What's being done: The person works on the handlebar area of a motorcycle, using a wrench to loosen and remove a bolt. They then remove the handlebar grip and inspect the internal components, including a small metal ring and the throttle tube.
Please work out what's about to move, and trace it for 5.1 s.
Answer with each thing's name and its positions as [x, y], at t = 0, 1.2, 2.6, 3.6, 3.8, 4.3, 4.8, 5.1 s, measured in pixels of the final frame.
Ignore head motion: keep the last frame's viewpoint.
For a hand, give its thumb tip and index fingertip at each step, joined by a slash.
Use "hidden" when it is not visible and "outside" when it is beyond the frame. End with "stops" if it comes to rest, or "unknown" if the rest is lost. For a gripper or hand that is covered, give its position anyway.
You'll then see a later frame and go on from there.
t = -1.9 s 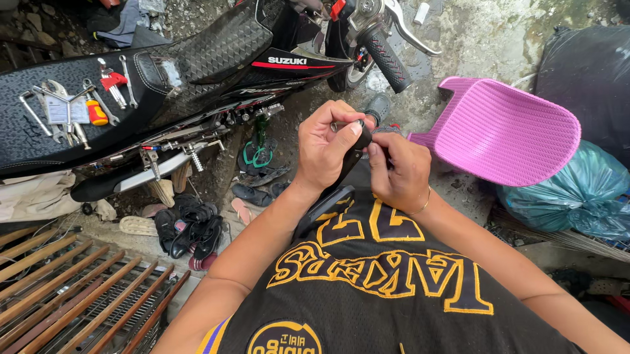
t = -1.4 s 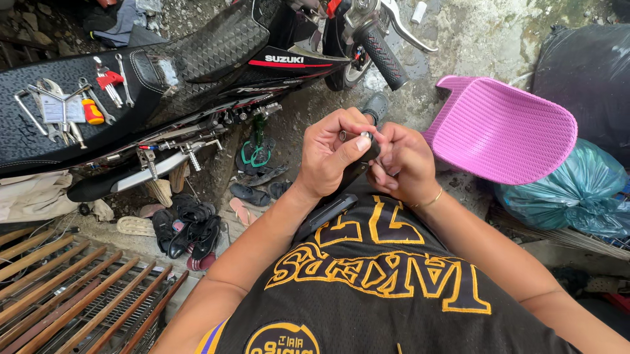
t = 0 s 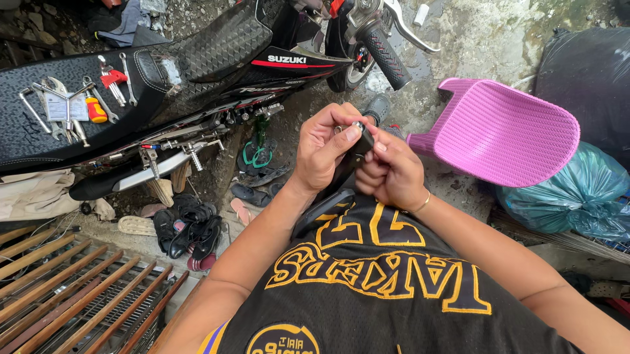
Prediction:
black motorcycle side mirror with stem: [342, 177] [343, 169] [335, 169] [331, 160] [331, 161] [332, 165] [336, 163] [338, 166]
metal hex key: [375, 148] [379, 146] [367, 136] [359, 123] [359, 126] [364, 140] [367, 130] [370, 133]
left hand: [355, 129]/[360, 127] [361, 125]/[366, 119] [341, 116]/[349, 109] [333, 107]/[340, 101] [337, 109]/[342, 103] [339, 115]/[346, 101] [338, 110]/[347, 101] [346, 115]/[354, 109]
right hand: [383, 142]/[376, 156] [388, 153]/[379, 143] [368, 141]/[375, 140] [363, 130]/[359, 126] [359, 128]/[357, 141] [373, 137]/[372, 154] [363, 131]/[366, 128] [369, 137]/[369, 144]

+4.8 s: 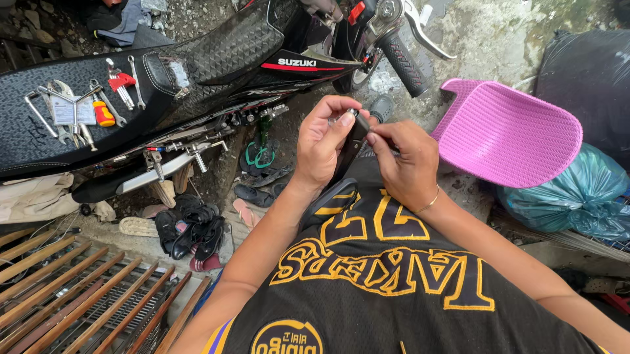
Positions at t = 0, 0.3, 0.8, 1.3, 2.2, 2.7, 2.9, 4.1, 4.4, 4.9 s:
metal hex key: [374, 135] [377, 137] [384, 153] [368, 132] [365, 135] [377, 161] [363, 140] [367, 133] [363, 138] [367, 141]
left hand: [346, 114]/[354, 105] [354, 120]/[362, 114] [363, 127]/[370, 120] [348, 116]/[353, 109] [341, 115]/[347, 109] [349, 126]/[359, 118] [332, 117]/[342, 106] [335, 120]/[343, 111] [335, 123]/[342, 116] [338, 128]/[342, 113]
right hand: [370, 136]/[373, 132] [376, 141]/[375, 148] [390, 144]/[384, 162] [372, 131]/[372, 146] [362, 139]/[363, 148] [379, 122]/[384, 171] [364, 147]/[366, 148] [368, 146]/[372, 145] [371, 138]/[370, 160] [373, 146]/[369, 147]

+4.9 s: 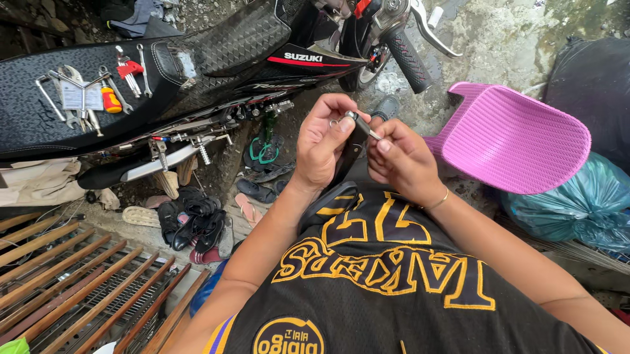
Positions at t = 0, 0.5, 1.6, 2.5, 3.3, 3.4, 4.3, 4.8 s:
black motorcycle side mirror with stem: [344, 167] [345, 172] [349, 174] [348, 166] [348, 165] [349, 165] [334, 195] [338, 195]
metal hex key: [376, 137] [376, 139] [379, 147] [375, 139] [381, 138] [378, 141] [388, 189] [388, 181]
left hand: [347, 122]/[352, 108] [352, 124]/[358, 114] [361, 127]/[369, 120] [351, 117]/[362, 105] [364, 115]/[382, 132] [370, 122]/[378, 138] [402, 170]/[380, 180] [392, 153]/[397, 176]
right hand: [381, 143]/[377, 144] [375, 139]/[369, 148] [382, 144]/[379, 155] [379, 145]/[377, 150] [387, 150]/[395, 131] [383, 153]/[392, 136] [396, 179]/[402, 150] [398, 177]/[408, 150]

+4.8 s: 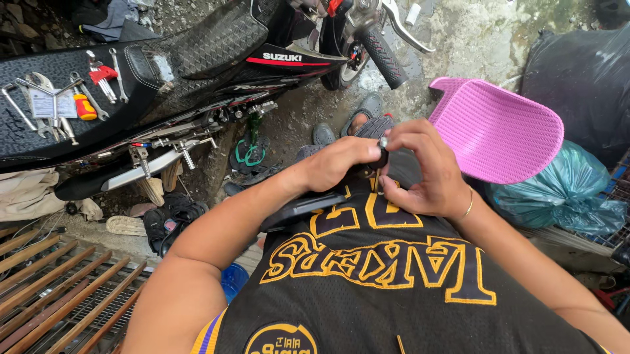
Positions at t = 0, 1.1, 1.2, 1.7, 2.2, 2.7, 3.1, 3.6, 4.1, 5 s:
black motorcycle side mirror with stem: [327, 196] [326, 190] [327, 190] [327, 173] [330, 165] [330, 168] [331, 169] [329, 169] [324, 170] [333, 172]
metal hex key: [376, 179] [384, 170] [384, 169] [367, 155] [362, 136] [360, 138] [356, 139] [363, 135] [356, 133] [375, 149]
left hand: [379, 150]/[386, 173] [377, 143]/[375, 160] [376, 143]/[376, 157] [349, 115]/[368, 142] [335, 113]/[349, 102] [334, 111]/[346, 111] [330, 120]/[339, 112] [333, 116]/[336, 104] [327, 117]/[331, 108] [338, 121]/[344, 115]
right hand: [387, 174]/[394, 147] [380, 173]/[390, 152] [379, 175]/[390, 151] [367, 168]/[369, 158] [364, 148]/[360, 142] [360, 146]/[365, 147] [369, 140]/[364, 157] [363, 143]/[361, 142] [357, 136]/[358, 131] [379, 136]/[382, 161]

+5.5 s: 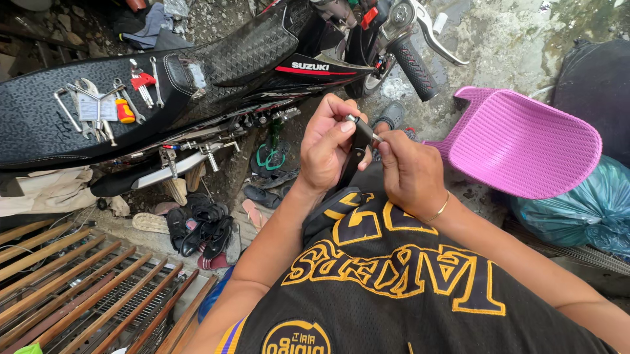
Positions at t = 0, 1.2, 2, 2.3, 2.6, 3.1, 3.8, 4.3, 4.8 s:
metal hex key: [378, 139] [378, 148] [385, 150] [379, 140] [376, 138] [378, 149] [393, 155] [373, 139] [371, 136]
left hand: [347, 122]/[350, 116] [355, 131]/[357, 124] [354, 129]/[357, 120] [353, 126]/[353, 120] [351, 124]/[349, 117] [352, 127]/[354, 120] [359, 131]/[360, 123] [347, 123]/[349, 116] [346, 118]/[346, 112]
right hand: [380, 143]/[376, 146] [381, 151]/[374, 169] [391, 136]/[378, 152] [383, 143]/[375, 146] [373, 137]/[370, 143] [378, 151]/[379, 148] [396, 144]/[388, 159] [372, 139]/[369, 156] [374, 137]/[372, 136]

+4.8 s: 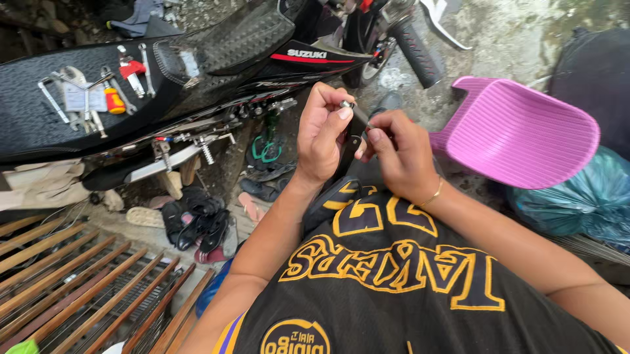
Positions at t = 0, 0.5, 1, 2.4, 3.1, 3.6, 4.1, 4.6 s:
metal hex key: [371, 128] [384, 147] [382, 140] [371, 126] [366, 132] [386, 145] [368, 132] [370, 129]
left hand: [346, 109]/[346, 103] [362, 122]/[362, 114] [355, 116]/[354, 110] [348, 110]/[346, 103] [336, 107]/[335, 102] [336, 116]/[336, 110] [340, 112]/[341, 107] [337, 116]/[337, 110]
right hand: [375, 130]/[372, 128] [386, 129]/[376, 156] [379, 140]/[377, 139] [374, 130]/[367, 151] [373, 131]/[374, 139] [374, 137]/[377, 156] [366, 140]/[370, 144] [374, 138]/[368, 150]

